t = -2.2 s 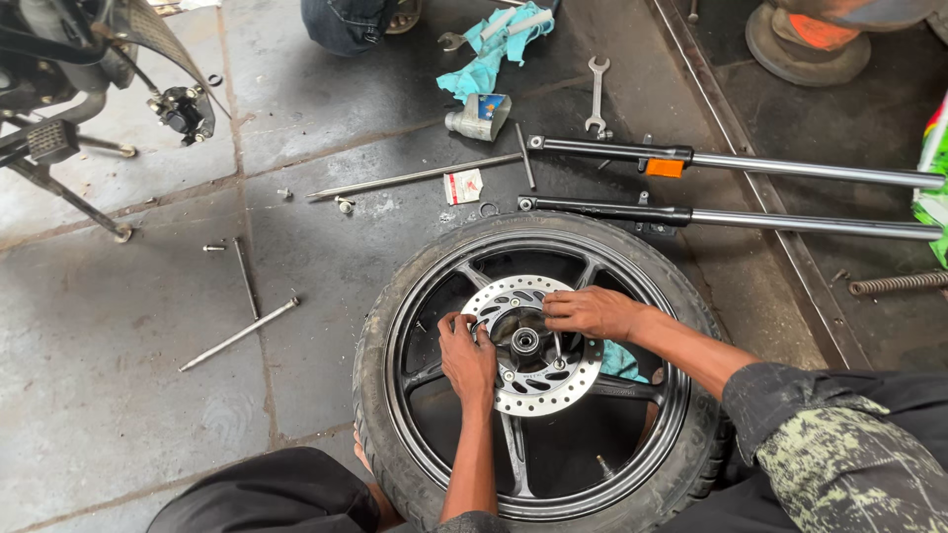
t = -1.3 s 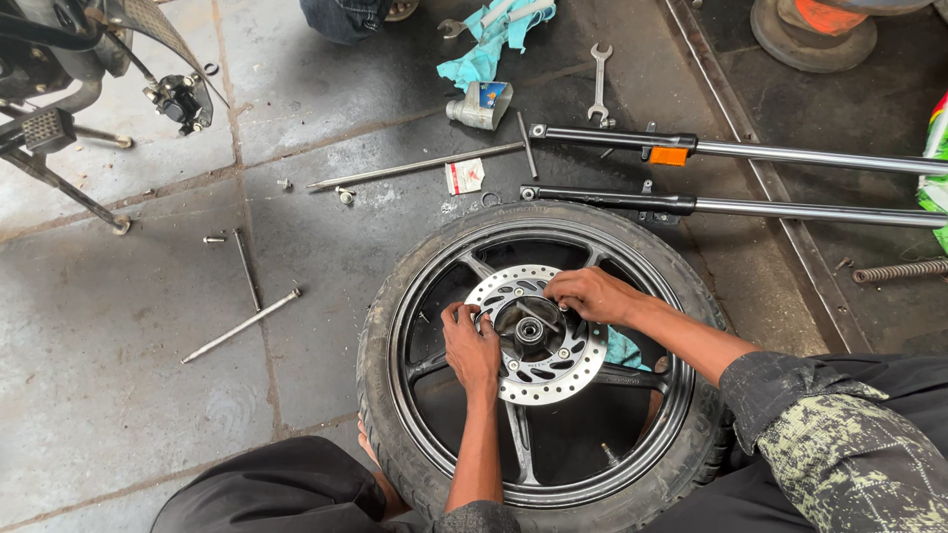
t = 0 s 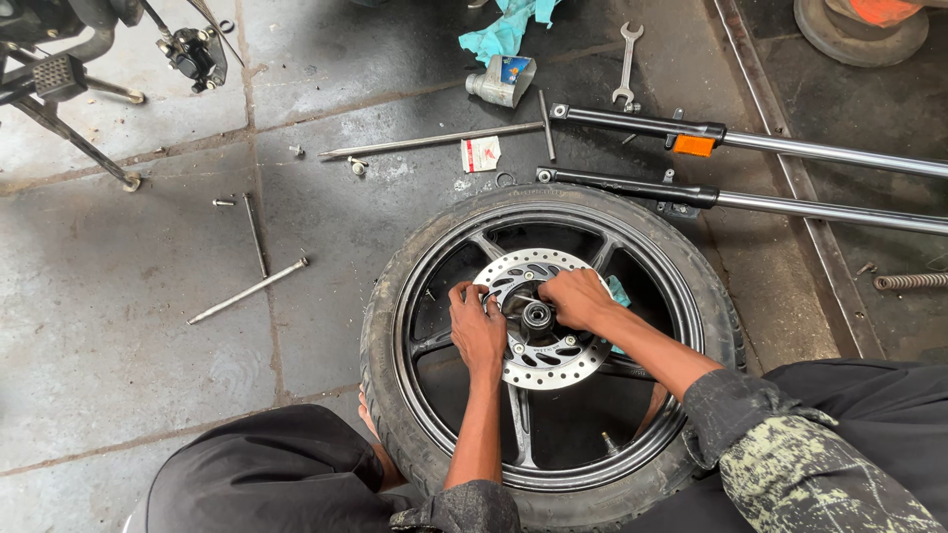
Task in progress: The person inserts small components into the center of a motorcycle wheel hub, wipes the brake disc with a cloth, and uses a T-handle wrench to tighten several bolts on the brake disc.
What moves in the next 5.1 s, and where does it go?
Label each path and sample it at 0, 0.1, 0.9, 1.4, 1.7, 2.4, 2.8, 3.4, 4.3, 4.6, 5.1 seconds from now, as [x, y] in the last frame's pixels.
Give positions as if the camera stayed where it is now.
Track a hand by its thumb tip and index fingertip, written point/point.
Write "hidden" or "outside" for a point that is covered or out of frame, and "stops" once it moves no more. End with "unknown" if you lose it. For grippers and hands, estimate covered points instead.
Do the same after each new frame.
small metal Allen key: [530, 299] [532, 294] [523, 262] [530, 268] [549, 258] [534, 265] [532, 263] [538, 263] stops
right hand: [565, 305]/[552, 302] [560, 301]/[549, 291] [544, 279]/[532, 270] [554, 266]/[537, 264] [545, 263]/[542, 254] [539, 267]/[532, 264] [535, 269]/[530, 267] [534, 272]/[536, 263] [532, 283]/[551, 255] [526, 283]/[550, 241] [528, 283]/[554, 249]

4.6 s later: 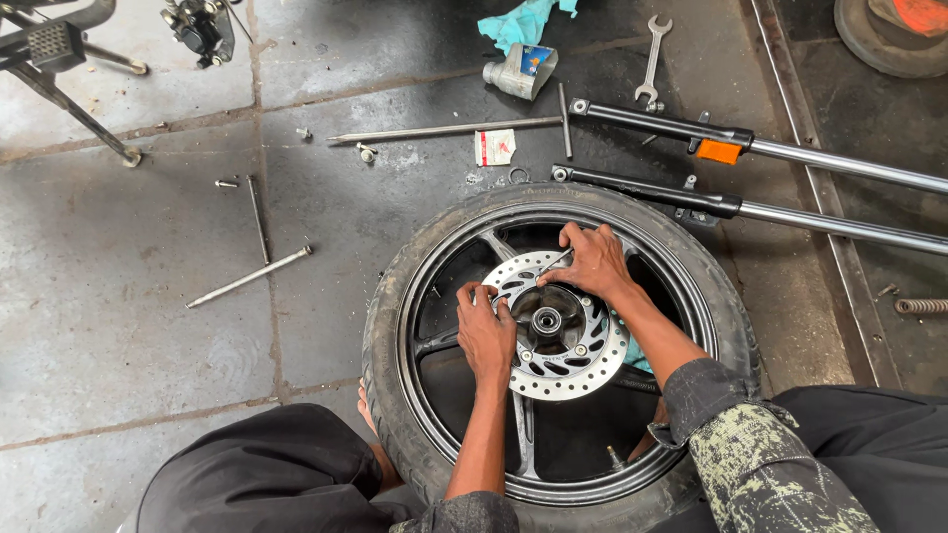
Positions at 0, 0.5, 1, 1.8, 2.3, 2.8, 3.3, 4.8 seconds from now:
left hand: [504, 302]/[492, 294] [512, 294]/[489, 277] [548, 280]/[511, 259] [541, 277]/[514, 262] [551, 282]/[524, 261] [537, 287]/[538, 265] [538, 289]/[538, 266] [562, 305]/[530, 251]
right hand: [539, 288]/[567, 245] [540, 288]/[569, 254] [544, 286]/[571, 265] [551, 290]/[561, 276] [552, 278]/[559, 269] [546, 277]/[560, 272] [541, 282]/[558, 275] [730, 86]/[700, 88]

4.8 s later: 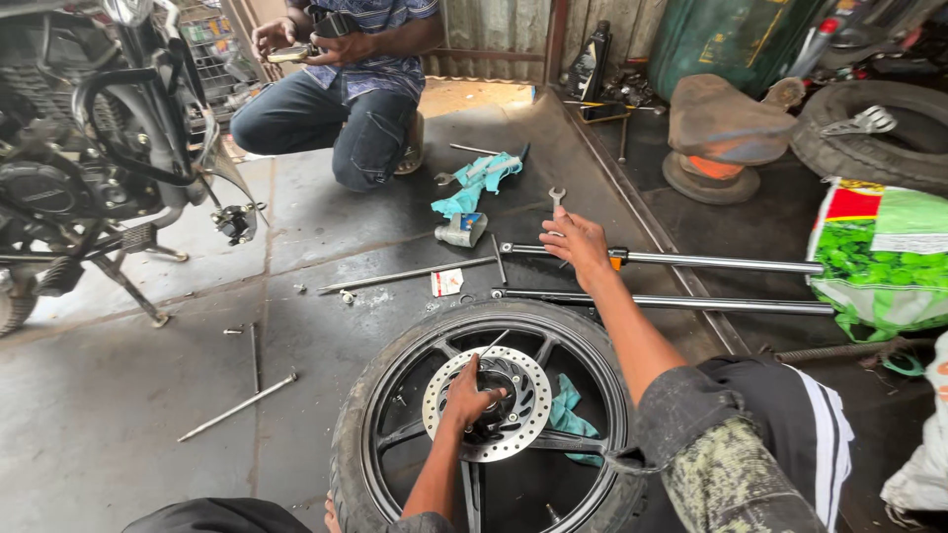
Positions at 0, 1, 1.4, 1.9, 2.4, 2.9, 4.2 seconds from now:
small metal Allen key: [493, 345] [492, 354] [492, 353] [486, 353] [484, 350] [476, 353] [492, 347]
blue-handled T-handle wrench: [492, 152] [492, 152] [492, 152] [492, 152] [492, 152] [492, 152] [562, 325]
left hand: [502, 393]/[472, 354] [480, 366]/[476, 368] [482, 367]/[477, 369] [480, 365]/[476, 365] [474, 360]/[470, 363] [467, 363]/[467, 365] [483, 359]/[490, 357]
right hand: [557, 213]/[549, 218] [490, 371]/[499, 367] [494, 358]/[495, 359] [500, 347]/[503, 339] [500, 343]/[504, 337] [508, 291]/[550, 271] [584, 340]/[584, 341]

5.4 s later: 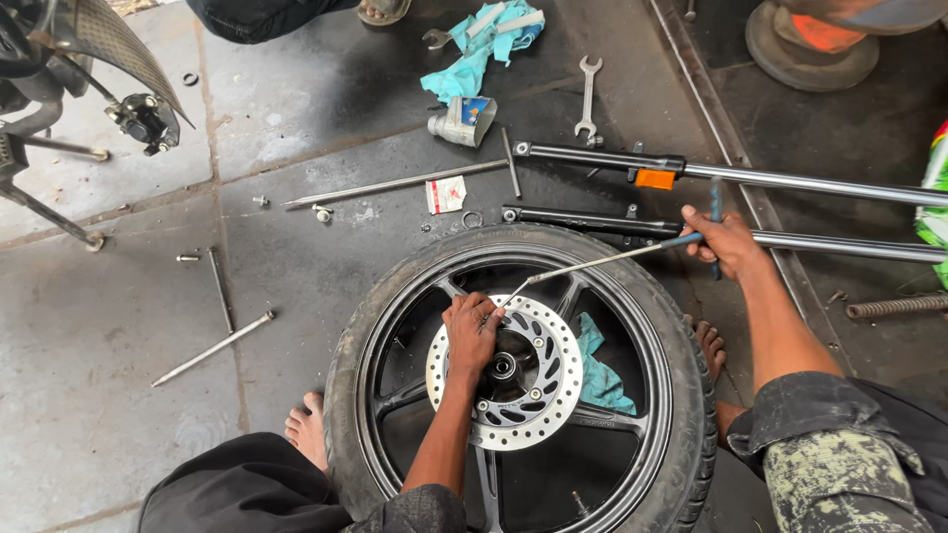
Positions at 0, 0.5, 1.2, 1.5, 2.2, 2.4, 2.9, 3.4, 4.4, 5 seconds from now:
small metal Allen key: [512, 296] [501, 306] [502, 301] [500, 303] [493, 302] [495, 304] [503, 301] [505, 303] [503, 308] [502, 312]
blue-handled T-handle wrench: [630, 253] [589, 247] [597, 252] [600, 254] [608, 262] [611, 265] [614, 262] [615, 265] [629, 302] [634, 318]
left hand: [504, 310]/[498, 311] [502, 310]/[496, 311] [497, 311]/[491, 311] [494, 314]/[488, 312] [487, 312]/[482, 311] [488, 314]/[481, 311] [595, 416]/[575, 368] [621, 410]/[601, 426] [610, 412]/[597, 423] [611, 412]/[596, 426]
right hand: [686, 211]/[686, 235] [626, 191]/[643, 188] [637, 213]/[657, 189] [648, 220]/[666, 201] [670, 238]/[690, 222] [673, 242]/[694, 227] [678, 236]/[700, 223] [680, 242]/[698, 232] [704, 298]/[727, 292] [712, 323]/[737, 320]

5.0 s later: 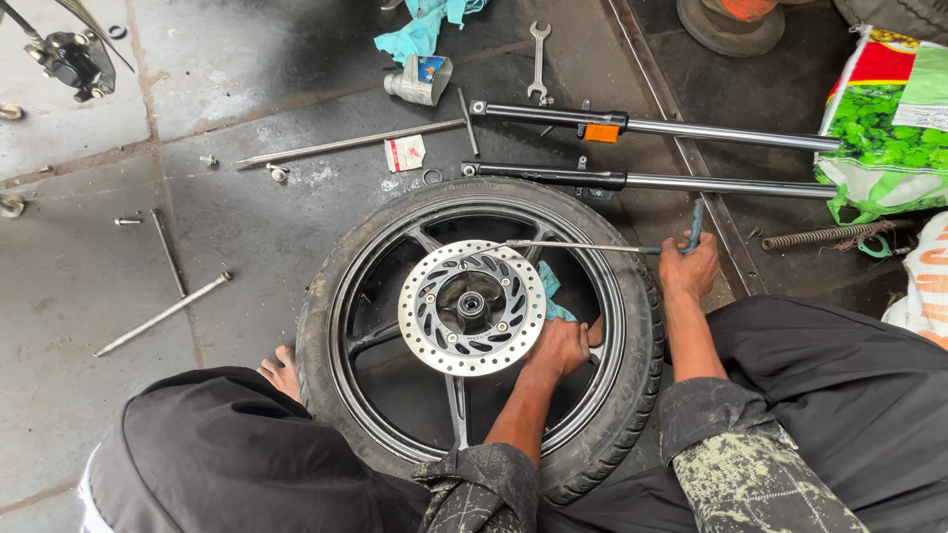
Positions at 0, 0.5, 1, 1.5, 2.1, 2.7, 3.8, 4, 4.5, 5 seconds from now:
small metal Allen key: [481, 252] [494, 245] [489, 218] [452, 262] [454, 255] [449, 258] [453, 260] [439, 257] [452, 264] [455, 275]
blue-handled T-handle wrench: [601, 247] [588, 229] [589, 193] [537, 221] [524, 200] [509, 198] [486, 184] [494, 189] [516, 202] [533, 206]
left hand: [585, 327]/[573, 343] [573, 271]/[575, 256] [502, 207]/[501, 213] [454, 261]/[459, 266] [457, 256]/[464, 260] [453, 258]/[463, 258] [455, 258]/[463, 265] [439, 250]/[447, 262] [456, 253]/[461, 266] [458, 281]/[451, 274]
right hand: [668, 243]/[688, 239] [643, 209]/[663, 202] [652, 181]/[657, 174] [589, 182]/[593, 173] [561, 160]/[574, 134] [534, 154]/[549, 133] [491, 114]/[496, 102] [524, 121]/[523, 116] [553, 140]/[551, 134] [576, 143]/[574, 135]

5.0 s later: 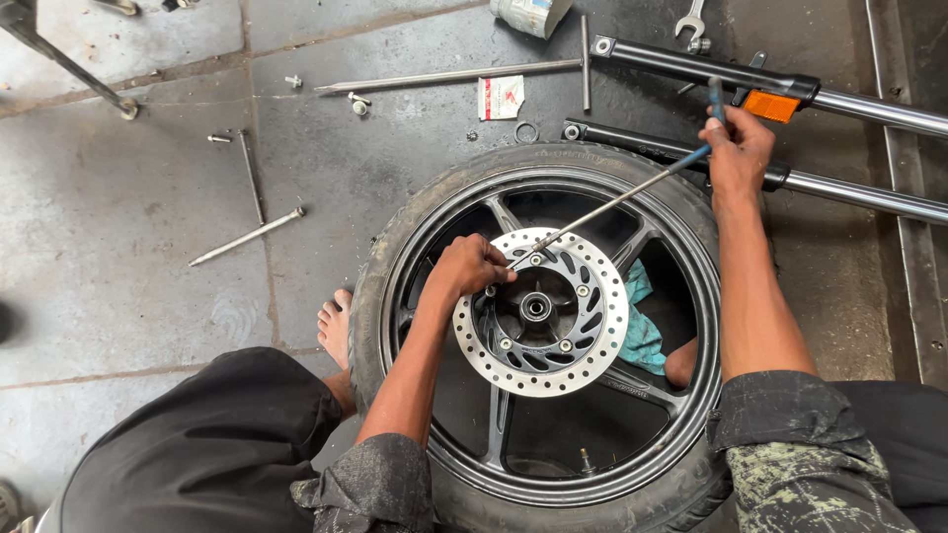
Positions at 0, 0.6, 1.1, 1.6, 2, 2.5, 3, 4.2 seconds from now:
small metal Allen key: [510, 268] [515, 252] [487, 265] [512, 260] [526, 257] [523, 261] [524, 260] [514, 271]
blue-handled T-handle wrench: [625, 195] [664, 167] [651, 161] [645, 165] [643, 164] [651, 169] [669, 197] [677, 233]
left hand: [511, 277]/[506, 264] [505, 271]/[495, 260] [490, 263]/[478, 254] [490, 261]/[483, 250] [501, 258]/[499, 263] [509, 279]/[497, 272] stops
right hand: [707, 122]/[708, 109] [767, 113]/[779, 92] [731, 141]/[747, 116] [722, 149]/[741, 127] [717, 151]/[734, 129] [725, 160]/[747, 137] [757, 196]/[783, 174] [795, 199]/[810, 175]

